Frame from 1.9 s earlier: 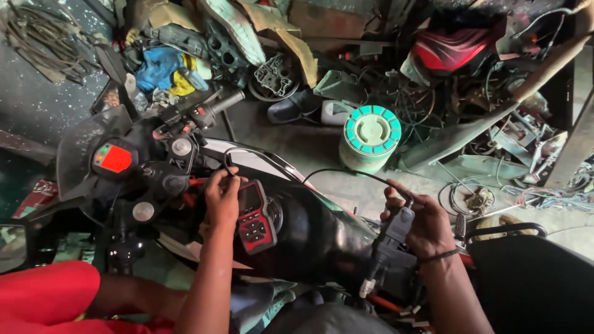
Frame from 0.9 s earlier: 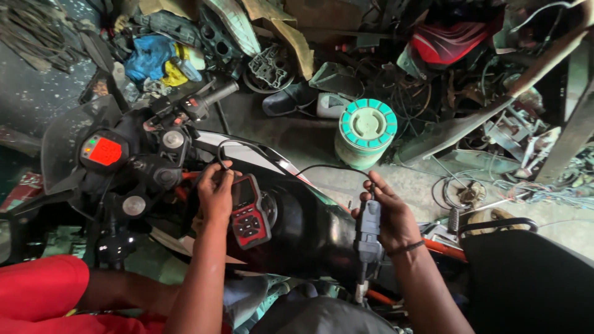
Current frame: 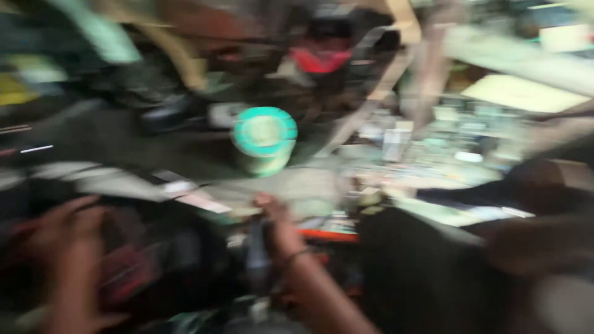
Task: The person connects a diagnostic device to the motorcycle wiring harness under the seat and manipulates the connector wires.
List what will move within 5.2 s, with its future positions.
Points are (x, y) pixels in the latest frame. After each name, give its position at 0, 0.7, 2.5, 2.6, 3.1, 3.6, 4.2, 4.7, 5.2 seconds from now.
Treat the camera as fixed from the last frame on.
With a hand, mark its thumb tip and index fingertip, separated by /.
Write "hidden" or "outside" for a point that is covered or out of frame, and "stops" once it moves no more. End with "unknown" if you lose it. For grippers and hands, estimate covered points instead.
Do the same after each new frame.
black diagnostic connector with cable: (260, 246) (261, 243) (223, 203) (295, 172) (339, 176) (315, 202) (315, 200) (308, 195) (307, 198)
left hand: (94, 215)/(99, 206) (89, 207)/(85, 199) (112, 195)/(111, 189) (70, 208)/(66, 200) (52, 225)/(50, 219) (11, 217)/(11, 210) (48, 201)/(46, 197) (63, 198)/(63, 193) (67, 193)/(68, 192)
right hand: (264, 200)/(258, 196) (262, 202)/(252, 209) (322, 142)/(315, 137) (302, 133)/(294, 129) (354, 132)/(342, 122) (319, 157)/(309, 153) (343, 162)/(317, 152) (326, 163)/(327, 152) (324, 169)/(331, 157)

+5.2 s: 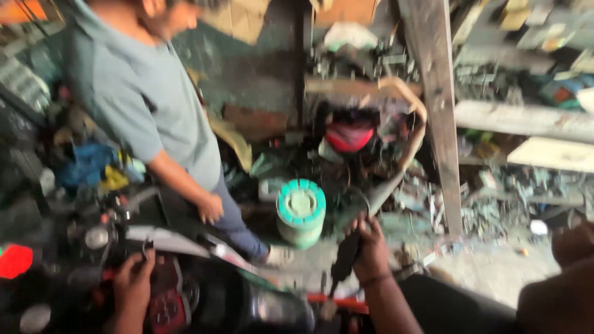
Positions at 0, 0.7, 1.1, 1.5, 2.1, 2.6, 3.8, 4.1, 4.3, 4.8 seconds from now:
black diagnostic connector with cable: (346, 254) (316, 327) (309, 331) (333, 307) (368, 270) (354, 245) (306, 316) (303, 308) (301, 303) (302, 289)
left hand: (150, 256)/(151, 256) (135, 264)/(131, 259) (135, 258)/(134, 260) (131, 260)/(132, 261) (140, 260)/(138, 256) (137, 261)/(133, 259) (139, 257)/(139, 258) (128, 262)/(126, 258) (131, 266)/(129, 261) (120, 280)/(119, 272)
right hand: (359, 225)/(365, 213) (311, 307)/(310, 294) (303, 333)/(302, 303) (331, 304)/(333, 275) (374, 254)/(374, 228) (349, 234)/(359, 220) (292, 332)/(309, 315) (308, 297)/(316, 296) (320, 267)/(321, 271) (295, 260)/(290, 268)

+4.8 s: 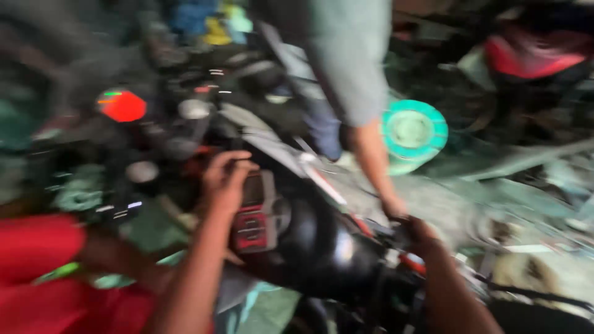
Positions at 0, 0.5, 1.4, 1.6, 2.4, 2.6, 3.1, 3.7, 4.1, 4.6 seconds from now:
black diagnostic connector with cable: (394, 243) (424, 238) (422, 241) (424, 241) (423, 248) (419, 247) (415, 247) (389, 246) (389, 241) (381, 237)
left hand: (243, 166)/(244, 158) (254, 165)/(255, 159) (264, 156)/(264, 151) stops
right hand: (400, 213)/(390, 217) (455, 217)/(452, 205) (452, 212)/(452, 210) (457, 216)/(452, 210) (455, 220)/(459, 218) (456, 220)/(450, 210) (449, 223)/(451, 217) (431, 225)/(429, 217) (421, 227)/(424, 209) (414, 217)/(417, 213)

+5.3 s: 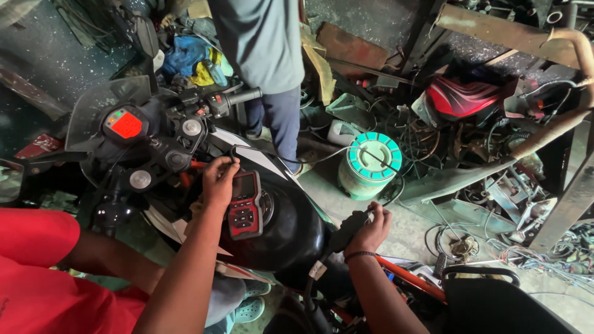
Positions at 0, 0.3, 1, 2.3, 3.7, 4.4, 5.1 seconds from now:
black diagnostic connector with cable: (347, 231) (345, 230) (338, 231) hidden (391, 261) (381, 252) (368, 257)
right hand: (380, 206)/(374, 208) (379, 201)/(368, 199) (360, 190)/(351, 199) (503, 197)/(474, 212) (409, 213)/(396, 201) (395, 213)/(384, 198) (378, 219)/(379, 212)

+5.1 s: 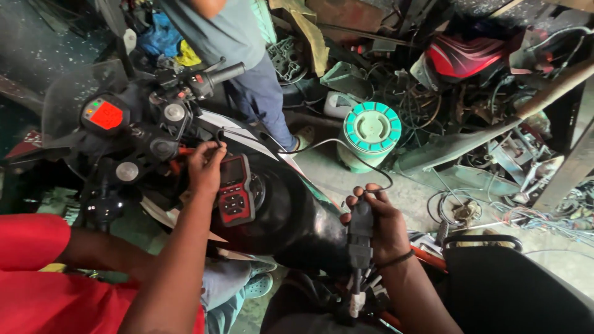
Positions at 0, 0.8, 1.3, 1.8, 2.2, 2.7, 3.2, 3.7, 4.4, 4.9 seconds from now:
black diagnostic connector with cable: (360, 234) (353, 234) (352, 236) (354, 236) (355, 232) (366, 237) (361, 237) (353, 242) (356, 238) (346, 230)
left hand: (223, 149)/(219, 145) (223, 150)/(220, 145) (222, 149)/(220, 145) (224, 153)/(220, 149) (226, 152)/(225, 150) (239, 146)/(236, 143) (232, 150)/(229, 145) (230, 149)/(227, 144) (229, 152)/(225, 148) (365, 230)/(342, 199)
right hand: (369, 196)/(370, 188) (361, 196)/(351, 185) (369, 199)/(349, 189) (369, 189)/(357, 207) (369, 197)/(353, 199) (375, 196)/(368, 195) (369, 195)/(366, 202) (370, 195)/(361, 210) (371, 190)/(367, 201) (352, 191)/(341, 202)

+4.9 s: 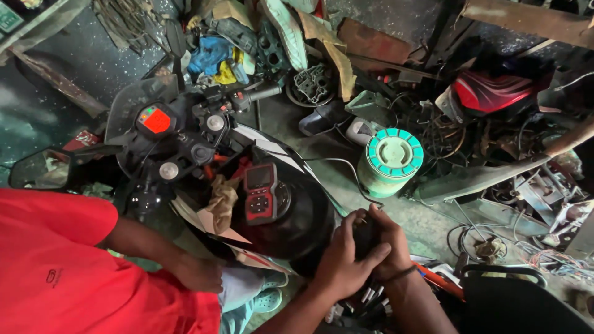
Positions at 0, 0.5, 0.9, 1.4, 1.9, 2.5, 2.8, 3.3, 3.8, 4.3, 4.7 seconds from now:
black diagnostic connector with cable: (364, 243) (370, 270) (372, 272) (383, 281) (387, 287) (377, 273) (377, 265) (380, 269) (395, 284) (407, 296) (416, 307)
left hand: (383, 243)/(363, 212) (384, 267)/(369, 248) (382, 278)/(375, 256) (397, 288)/(385, 263) (391, 300)/(389, 271) (384, 275)/(388, 248) (388, 256)/(389, 239) (385, 257)/(381, 235) (388, 272)/(381, 248) (401, 293)/(401, 266) (407, 305)/(406, 284)
right hand: (372, 207)/(361, 217) (387, 245)/(383, 246) (391, 269)/(387, 252) (403, 286)/(395, 266) (403, 293)/(402, 273) (409, 275)/(402, 258) (407, 261)/(406, 245) (401, 277)/(393, 247) (419, 293)/(403, 260) (425, 285)/(409, 265) (430, 286)/(410, 267)

